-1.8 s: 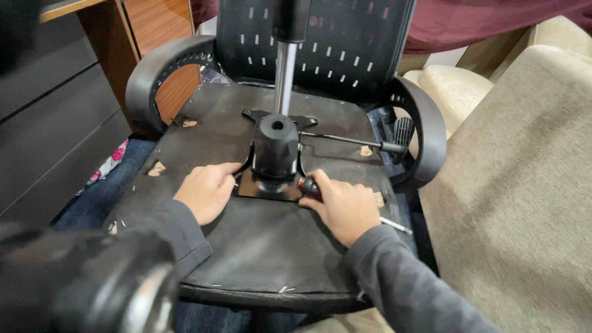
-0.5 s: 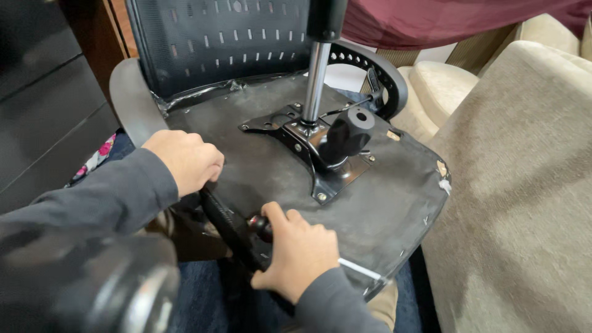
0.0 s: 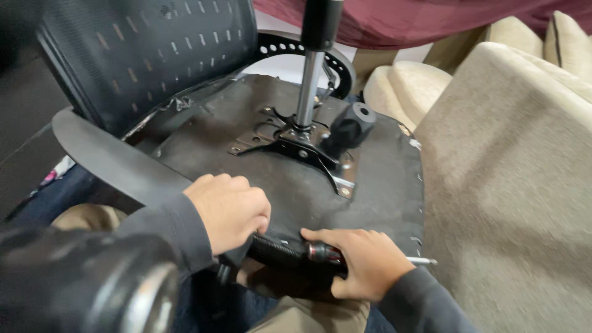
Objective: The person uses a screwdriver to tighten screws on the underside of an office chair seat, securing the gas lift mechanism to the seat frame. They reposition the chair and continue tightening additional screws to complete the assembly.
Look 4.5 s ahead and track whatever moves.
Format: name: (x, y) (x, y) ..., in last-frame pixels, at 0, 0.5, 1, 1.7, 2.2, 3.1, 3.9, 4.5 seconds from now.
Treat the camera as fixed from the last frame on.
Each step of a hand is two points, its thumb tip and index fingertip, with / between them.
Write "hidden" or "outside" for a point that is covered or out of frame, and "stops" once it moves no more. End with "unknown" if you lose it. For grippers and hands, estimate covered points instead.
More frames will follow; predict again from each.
red and black screwdriver: (324, 253) (265, 180) (262, 158) (262, 165) (262, 162) (310, 118) (288, 120) (278, 116)
small brass screw: hidden hidden hidden (231, 161) (243, 147) (243, 154) (237, 156) (241, 158)
left hand: (261, 223)/(259, 222) (240, 150)/(242, 157) (224, 156)/(237, 149) (237, 157)/(237, 160) (237, 151)/(244, 147) (199, 140)/(211, 132) (223, 174)/(230, 148) (223, 176)/(237, 153)
right hand: (336, 283)/(301, 230) (262, 195)/(266, 157) (261, 167)/(271, 156) (256, 170)/(269, 157) (257, 170)/(270, 159) (290, 121)/(307, 121) (284, 111)/(299, 108) (273, 106)/(289, 105)

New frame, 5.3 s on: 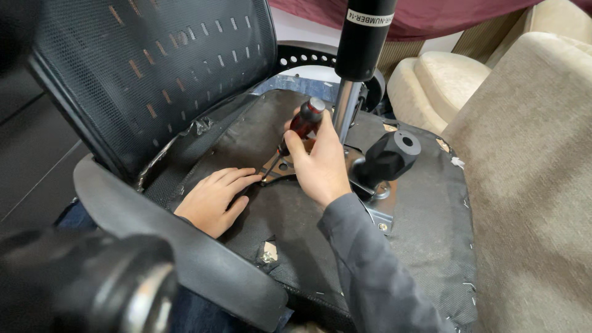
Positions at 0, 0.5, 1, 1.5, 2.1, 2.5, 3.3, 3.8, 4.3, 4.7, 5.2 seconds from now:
red and black screwdriver: (298, 129) (301, 143) (296, 143) (299, 146) (281, 139) (305, 135) (319, 150) (228, 68) (284, 17) (271, 17) (228, 15)
right hand: (283, 131)/(301, 113) (287, 147)/(301, 135) (279, 149)/(301, 137) (281, 153)/(299, 134) (265, 151)/(285, 138) (282, 143)/(295, 139) (300, 145)/(310, 143) (212, 93)/outside (243, 34)/outside (236, 21)/outside (209, 43)/outside

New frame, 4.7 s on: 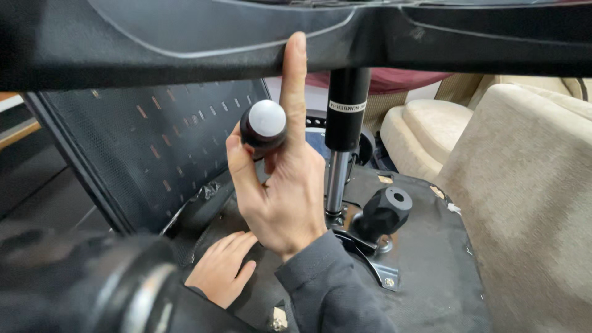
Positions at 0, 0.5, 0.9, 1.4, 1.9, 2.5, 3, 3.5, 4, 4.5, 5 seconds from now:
red and black screwdriver: (262, 132) (231, 136) (308, 194) (301, 204) (297, 200) (292, 200) (288, 200) (284, 198) (289, 205) (290, 202) (294, 201)
right hand: (237, 135)/(314, 53) (217, 149)/(265, 34) (294, 195)/(301, 188) (293, 208)/(302, 201) (286, 207)/(295, 196) (276, 206)/(297, 187) (271, 198)/(282, 195) (264, 199)/(291, 195) (273, 211)/(287, 189) (272, 213)/(294, 202) (272, 210)/(295, 197)

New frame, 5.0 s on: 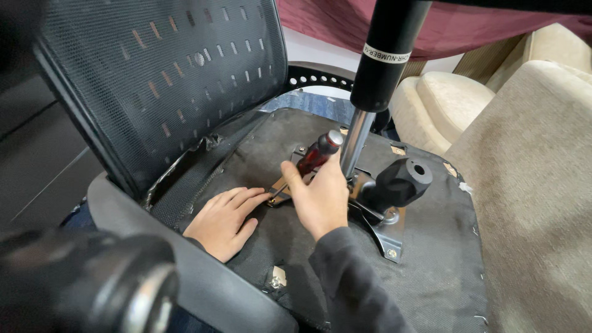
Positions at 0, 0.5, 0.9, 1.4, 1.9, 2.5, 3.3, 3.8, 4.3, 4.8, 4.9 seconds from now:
red and black screwdriver: (312, 161) (312, 157) (308, 164) (310, 158) (310, 154) (308, 160) (308, 154) (307, 171) (301, 173) (302, 157) (307, 162)
right hand: (287, 167)/(313, 157) (293, 158)/(312, 140) (287, 167)/(303, 153) (293, 169)/(317, 154) (286, 164)/(317, 154) (280, 163)/(310, 143) (282, 155)/(308, 154) (278, 170)/(303, 153) (276, 178)/(291, 151) (285, 171)/(302, 161) (283, 169)/(305, 162)

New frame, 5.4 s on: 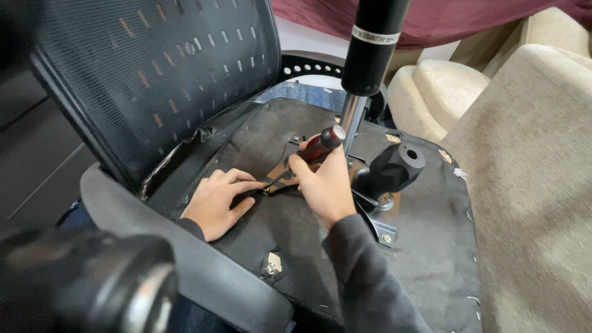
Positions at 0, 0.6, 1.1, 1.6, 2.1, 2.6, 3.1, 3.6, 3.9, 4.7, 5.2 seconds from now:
red and black screwdriver: (314, 152) (310, 148) (307, 146) (305, 146) (309, 151) (308, 148) (309, 143) (300, 145) (303, 149) (309, 148) (314, 148)
left hand: (250, 203)/(262, 186) (152, 229)/(167, 224) (226, 195)/(261, 190) (219, 203)/(262, 189) (221, 206)/(264, 189) (224, 209)/(263, 191) (269, 162)/(276, 134) (289, 174)/(292, 145) (289, 174)/(293, 149) (219, 204)/(261, 192) (214, 201)/(265, 193)
right hand: (291, 159)/(306, 147) (292, 162)/(307, 142) (287, 158)/(309, 139) (285, 153)/(308, 131) (287, 156)/(312, 147) (286, 150)/(313, 140) (286, 143)/(302, 141) (281, 152)/(297, 147) (281, 159)/(291, 146) (289, 159)/(307, 140) (289, 155)/(312, 145)

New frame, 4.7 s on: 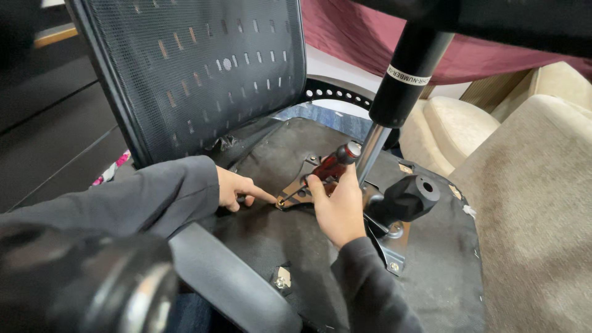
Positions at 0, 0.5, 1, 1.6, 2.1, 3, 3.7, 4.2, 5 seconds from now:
red and black screwdriver: (329, 167) (332, 168) (330, 164) (311, 167) (313, 162) (316, 159) (305, 158) (310, 159) (311, 163)
left hand: (231, 211)/(272, 203) (227, 207)/(277, 205) (264, 187)/(282, 182) (289, 188)/(298, 166) (292, 184)/(306, 166) (300, 190)/(305, 153) (292, 183)/(302, 161) (295, 188)/(301, 163) (297, 190)/(305, 154)
right hand: (310, 176)/(327, 159) (308, 172)/(331, 164) (317, 165)/(323, 152) (286, 173)/(310, 167) (293, 172)/(305, 154) (299, 162)/(307, 152) (290, 166)/(306, 149) (295, 169)/(310, 153) (296, 172)/(307, 161)

